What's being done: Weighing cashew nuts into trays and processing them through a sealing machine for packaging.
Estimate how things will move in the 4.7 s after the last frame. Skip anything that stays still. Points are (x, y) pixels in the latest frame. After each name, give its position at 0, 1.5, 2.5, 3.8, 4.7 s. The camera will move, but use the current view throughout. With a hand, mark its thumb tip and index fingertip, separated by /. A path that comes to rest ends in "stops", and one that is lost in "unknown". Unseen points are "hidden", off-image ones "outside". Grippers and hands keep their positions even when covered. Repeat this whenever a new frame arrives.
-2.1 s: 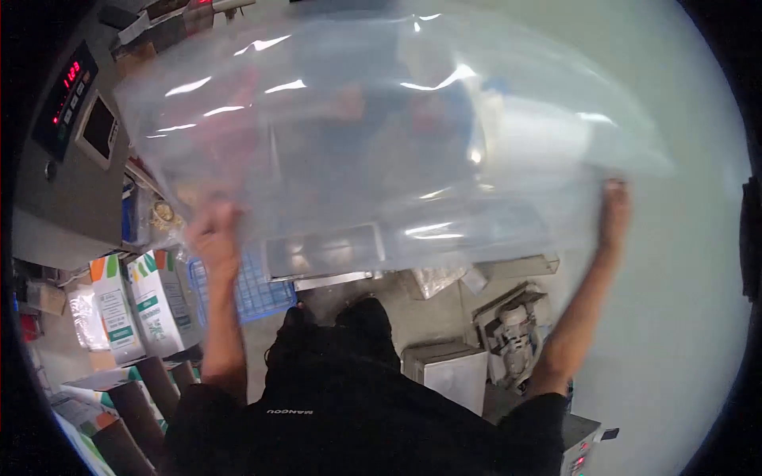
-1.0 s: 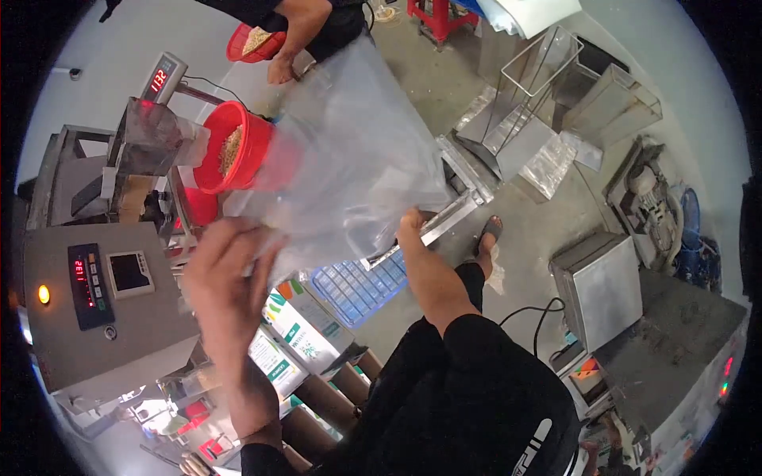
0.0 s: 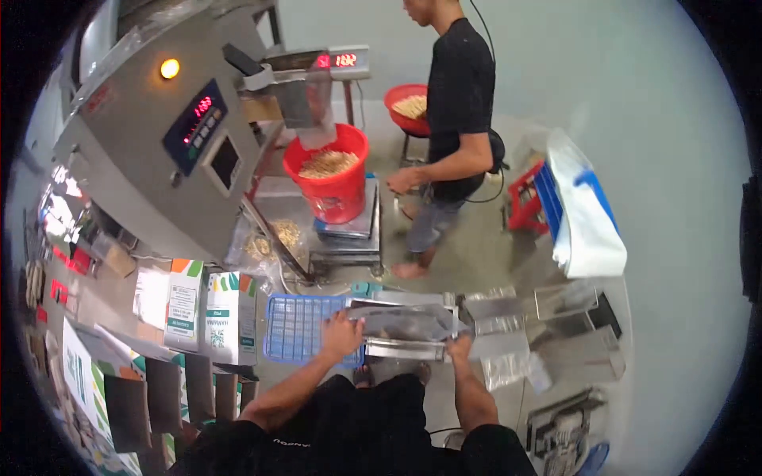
left hand: (366, 323)/(360, 325) (363, 335)/(359, 321) (361, 337)/(357, 311) (351, 307)/(354, 293) (344, 312)/(324, 301)
right hand: (450, 338)/(457, 335) (473, 323)/(479, 315) (471, 314)/(472, 298) (459, 276)/(467, 287) (452, 298)/(454, 302)

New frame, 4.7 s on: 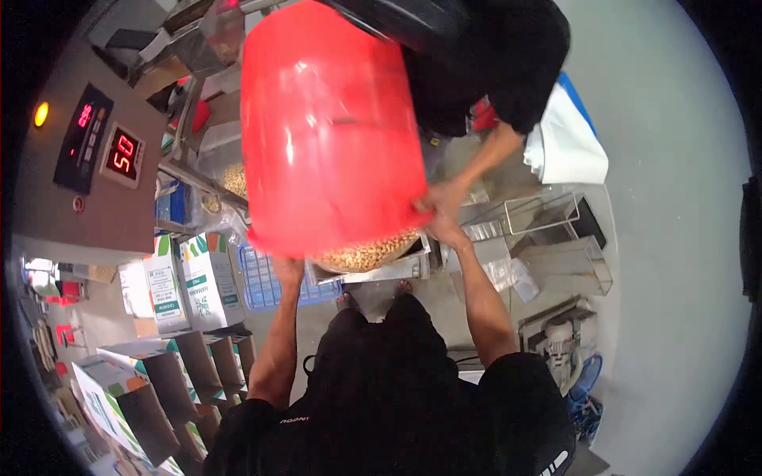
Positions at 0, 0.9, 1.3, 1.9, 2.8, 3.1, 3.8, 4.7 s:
clear plastic bag: (367, 255) (448, 333) (505, 440) (503, 462) (483, 450) (484, 452) (485, 449) outside
rectangular steel tray: (371, 267) (449, 326) (500, 439) (502, 468) (482, 452) (483, 453) (482, 450) outside
left hand: (304, 247)/(283, 238) (391, 294)/(385, 304) (513, 404)/(508, 410) (530, 415)/(524, 415) (482, 402)/(468, 402) (493, 405)/(476, 404) (484, 418)/(467, 416) outside
right hand: (422, 215)/(425, 219) (471, 351)/(475, 349) (497, 458)/(503, 453) outside (506, 473)/(491, 474) (503, 475)/outside (498, 471)/(486, 467) outside

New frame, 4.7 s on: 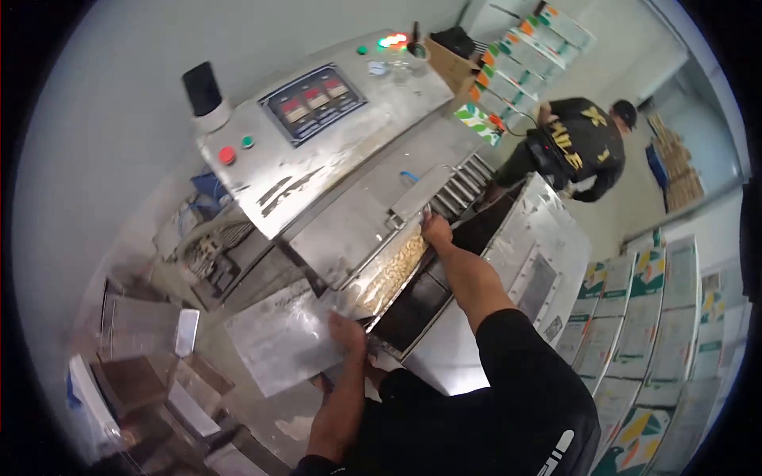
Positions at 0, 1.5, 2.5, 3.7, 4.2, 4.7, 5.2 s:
clear plastic bag: (387, 271) (423, 235) (410, 231) hidden hidden hidden hidden
rectangular steel tray: (391, 280) (428, 248) (414, 239) hidden hidden hidden hidden
steel sealing machine lid with window: (518, 286) (518, 286) (518, 286) (461, 245) (450, 226) (426, 232) (426, 232)
rectangular steel tray: hidden hidden hidden (488, 356) (488, 356) (477, 348) (357, 448)
left hand: (337, 307)/(342, 308) (362, 274)/(361, 278) (376, 280)/(358, 269) (452, 325)/(440, 295) (455, 310)/(452, 280) (463, 332)/(458, 315) (343, 468)/(345, 454)
right hand: (434, 206)/(438, 216) (458, 173)/(461, 173) (450, 180)/(453, 188) (493, 340)/(504, 324) (458, 386)/(448, 389) (481, 363)/(475, 369) (406, 456)/(418, 446)

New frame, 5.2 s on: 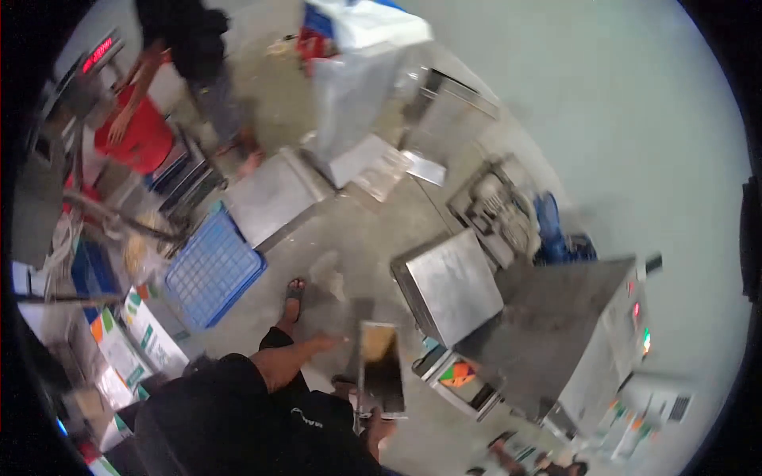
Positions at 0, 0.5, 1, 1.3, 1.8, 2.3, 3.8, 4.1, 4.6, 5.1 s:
rectangular steel tray: (380, 367) (283, 236) (262, 186) (266, 181) stops
clear plastic bag: (351, 101) (351, 101) (351, 101) (379, 90) (382, 89) (377, 89) (190, 109) (207, 107) (209, 124) (261, 152)
left hand: (366, 356)/(359, 350) (278, 266)/(278, 264) (260, 204)/(258, 200) (307, 136)/(289, 145) (384, 86)/(363, 77) (362, 73)/(359, 70) (177, 88)/(165, 81) (204, 66)/(191, 60) (218, 89)/(210, 83) (262, 174)/(262, 165)
right hand: (380, 417)/(388, 426) (330, 229)/(339, 219) (351, 125)/(351, 116) (405, 59)/(430, 55) (404, 68)/(404, 60) (401, 81)/(398, 78) (253, 130)/(233, 144) (248, 142)/(246, 155) (256, 150)/(251, 157) (278, 104)/(288, 89)

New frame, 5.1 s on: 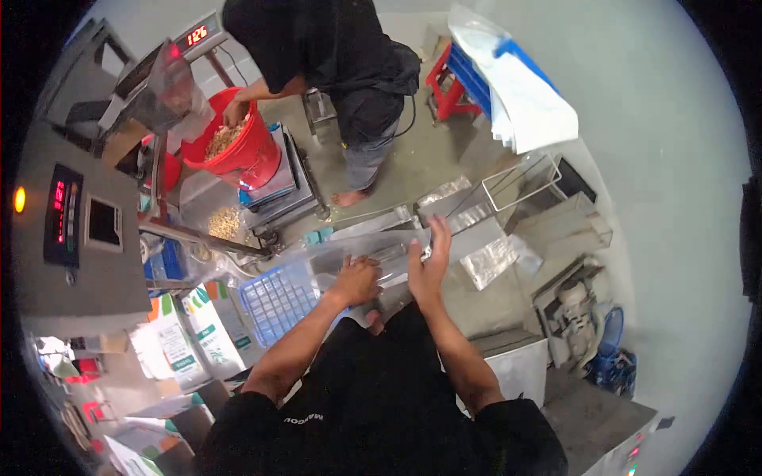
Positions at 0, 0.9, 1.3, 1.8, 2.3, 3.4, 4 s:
clear plastic bag: (375, 256) (363, 257) (363, 257) (363, 257) (364, 254) (354, 262) (360, 261)
left hand: (376, 289)/(375, 274) (335, 364)/(331, 363) (322, 376)/(321, 375) (327, 370)/(327, 366) (350, 365)/(353, 360) (313, 294)/(314, 292) (335, 281)/(328, 263)
right hand: (416, 241)/(430, 221) (417, 295)/(420, 294) (409, 295)/(408, 282) (427, 269)/(431, 271) (427, 250)/(429, 247) (435, 240)/(434, 230) (401, 251)/(399, 223)

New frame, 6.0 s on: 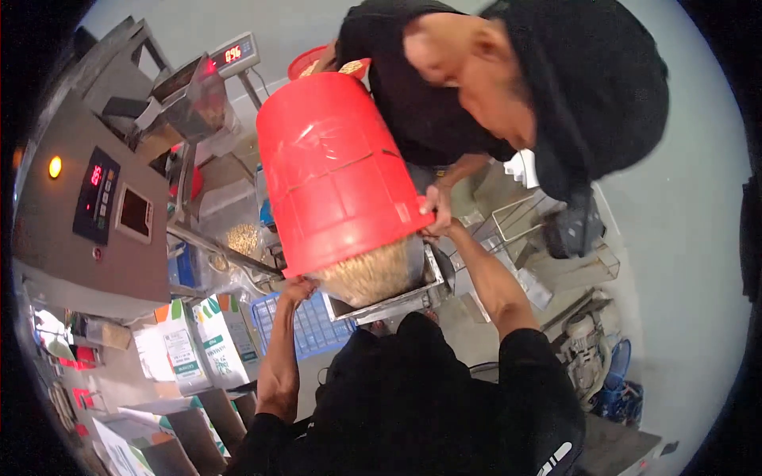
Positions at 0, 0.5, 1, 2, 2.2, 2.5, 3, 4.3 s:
rectangular steel tray: (383, 289) (383, 289) (383, 289) (513, 402) (542, 443) (553, 469) outside (543, 470)
clear plastic bag: (369, 274) (379, 280) (388, 285) (523, 407) (551, 446) (561, 467) (552, 458) (532, 465)
left hand: (317, 283)/(313, 277) (314, 288)/(311, 276) (318, 289)/(311, 283) (495, 370)/(490, 371) (543, 405)/(538, 409) (562, 434)/(563, 437) (548, 402)/(550, 408) (538, 423)/(525, 424)
right hand: (406, 212)/(407, 222) (426, 234)/(424, 242) (449, 267)/(453, 263) (534, 432)/(540, 431) outside/(552, 474) outside outside outside

